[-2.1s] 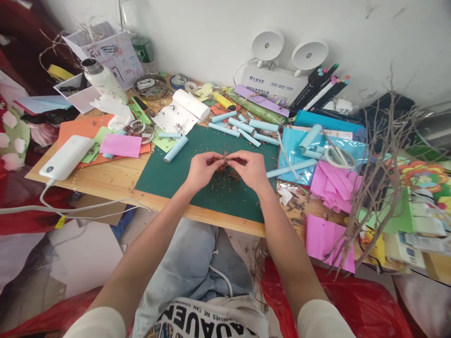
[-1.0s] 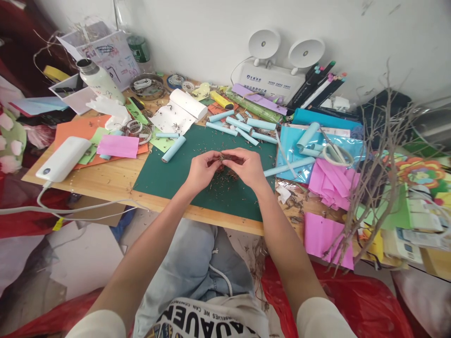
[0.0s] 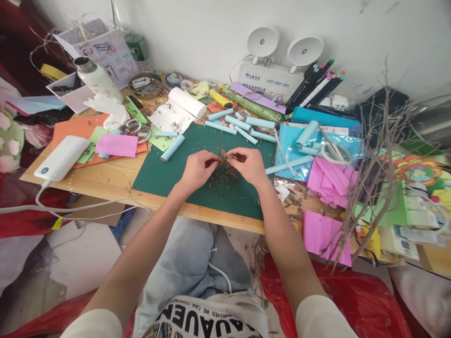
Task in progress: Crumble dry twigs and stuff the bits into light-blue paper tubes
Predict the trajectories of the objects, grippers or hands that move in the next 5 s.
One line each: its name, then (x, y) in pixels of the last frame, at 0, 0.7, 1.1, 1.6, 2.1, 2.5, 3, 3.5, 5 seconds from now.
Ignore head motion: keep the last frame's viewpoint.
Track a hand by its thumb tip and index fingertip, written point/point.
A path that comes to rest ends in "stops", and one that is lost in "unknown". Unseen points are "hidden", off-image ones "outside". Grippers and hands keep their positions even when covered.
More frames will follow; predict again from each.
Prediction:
wide light-blue paper tube: (173, 148) (173, 148) (173, 148) (173, 148) (173, 148) (173, 148) (173, 148) (175, 146) (201, 146)
left hand: (216, 162)/(220, 163) (219, 158)/(219, 158) (216, 160)/(218, 156) (223, 157)/(223, 157) (218, 158)/(219, 157) (216, 162)/(217, 159) (206, 158)/(212, 156) (174, 153)/(172, 149) (201, 152)/(204, 143)

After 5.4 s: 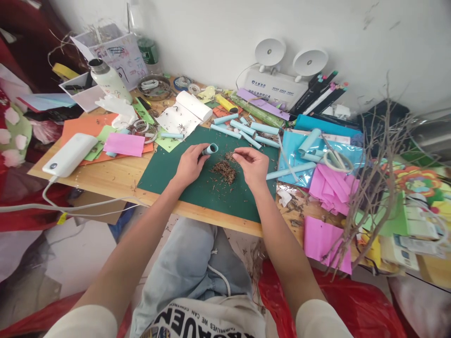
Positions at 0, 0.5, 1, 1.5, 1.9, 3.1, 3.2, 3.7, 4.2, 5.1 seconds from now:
right hand: (234, 154)/(234, 152) (235, 158)/(228, 158) (238, 150)/(241, 149) (225, 150)/(222, 153) (222, 152)/(222, 151) (233, 149)/(230, 149) (231, 150)/(231, 150) (227, 155)/(220, 152) (237, 154)/(232, 153) (231, 159)/(230, 160)

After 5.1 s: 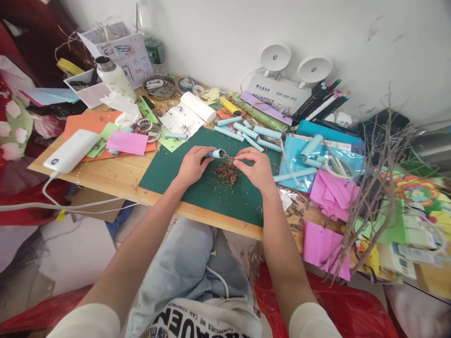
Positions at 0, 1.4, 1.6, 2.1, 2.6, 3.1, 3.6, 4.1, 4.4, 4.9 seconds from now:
wide light-blue paper tube: (214, 154) (216, 154) (215, 154) (216, 154) (236, 162) (242, 173) (249, 169) (248, 170) (247, 171) (242, 158)
left hand: (212, 158)/(216, 150) (212, 158)/(217, 151) (212, 158)/(217, 151) (211, 159)/(217, 151) (227, 165)/(232, 159) (233, 174)/(238, 168) (231, 168)/(236, 159) (234, 172)/(239, 163) (235, 174)/(239, 167) (229, 164)/(231, 157)
right hand: (234, 161)/(233, 162) (229, 161)/(222, 156) (230, 162)/(222, 154) (230, 164)/(220, 158) (250, 174)/(239, 172) (246, 181)/(241, 185) (247, 173)/(248, 181) (247, 179)/(250, 186) (248, 187)/(256, 196) (280, 164)/(274, 164)

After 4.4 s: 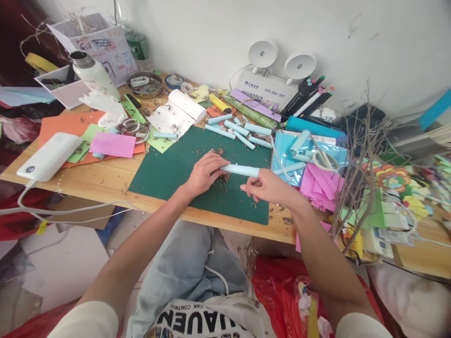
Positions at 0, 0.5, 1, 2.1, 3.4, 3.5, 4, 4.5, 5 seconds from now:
pile of crumbled dry twigs: (222, 177) (222, 177) (222, 177) (222, 177) (222, 177) (222, 177) (216, 165) stops
wide light-blue paper tube: (240, 170) (234, 157) (226, 162) (232, 163) (177, 152) (178, 151) (172, 145) stops
thin translucent white stick: (279, 161) (275, 156) hidden (276, 177) (264, 161) (266, 152) stops
left hand: (228, 173)/(231, 166) (222, 163)/(223, 156) (218, 163)/(222, 156) (222, 166)/(223, 159) (171, 160)/(169, 152) (176, 159)/(176, 149) (210, 150)/(212, 150) (209, 153)/(217, 154) (208, 163)/(217, 158)
right hand: (241, 186)/(249, 194) (271, 161)/(265, 161) (283, 163)/(283, 168) (253, 165)/(252, 169) (265, 163)/(258, 157) (251, 158)/(243, 152) (219, 150)/(214, 149) (229, 155)/(227, 154) (224, 166)/(220, 160)

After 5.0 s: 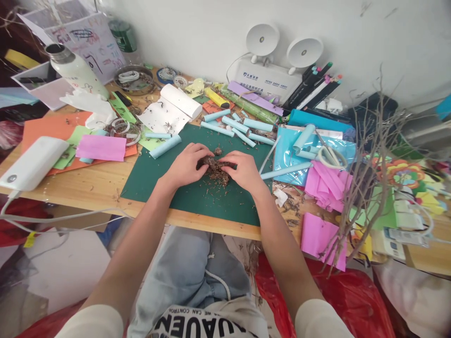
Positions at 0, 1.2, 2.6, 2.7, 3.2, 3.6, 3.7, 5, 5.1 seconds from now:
left hand: (205, 164)/(214, 158) (198, 164)/(215, 153) (211, 161)/(214, 156) (211, 162)/(214, 154) (209, 158)/(212, 156) (213, 159)/(217, 156) (211, 157)/(215, 154) (205, 172)/(205, 165) (203, 167)/(205, 165)
right hand: (222, 166)/(218, 161) (219, 164)/(214, 160) (223, 160)/(221, 156) (223, 160)/(219, 153) (222, 156)/(220, 154) (221, 158)/(218, 158) (222, 157)/(219, 158) (225, 167)/(221, 167) (226, 163)/(222, 163)

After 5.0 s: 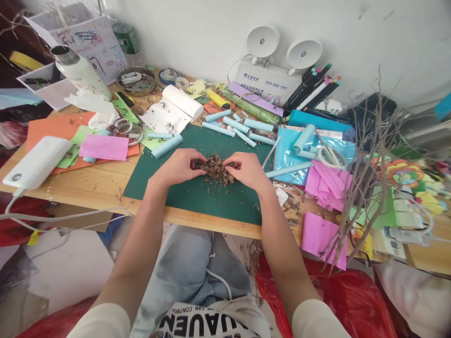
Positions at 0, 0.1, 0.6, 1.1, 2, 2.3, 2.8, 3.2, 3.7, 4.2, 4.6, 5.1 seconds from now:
left hand: (206, 170)/(207, 164) (204, 166)/(206, 164) (213, 160)/(213, 154) (218, 158)/(217, 150) (215, 158)/(217, 159) (217, 160)/(218, 155) (208, 156)/(217, 151) (221, 167)/(223, 164) (215, 161)/(218, 153) (211, 157)/(217, 153) (210, 154)/(214, 155) (211, 161)/(218, 154)
right hand: (227, 166)/(222, 166) (227, 162)/(223, 162) (220, 160)/(216, 157) (220, 158)/(217, 155) (225, 159)/(222, 156) (220, 157)/(220, 153) (230, 156)/(222, 151) (232, 166)/(229, 167) (221, 157)/(219, 153) (222, 156)/(218, 151) (224, 154)/(222, 153) (223, 161)/(217, 150)

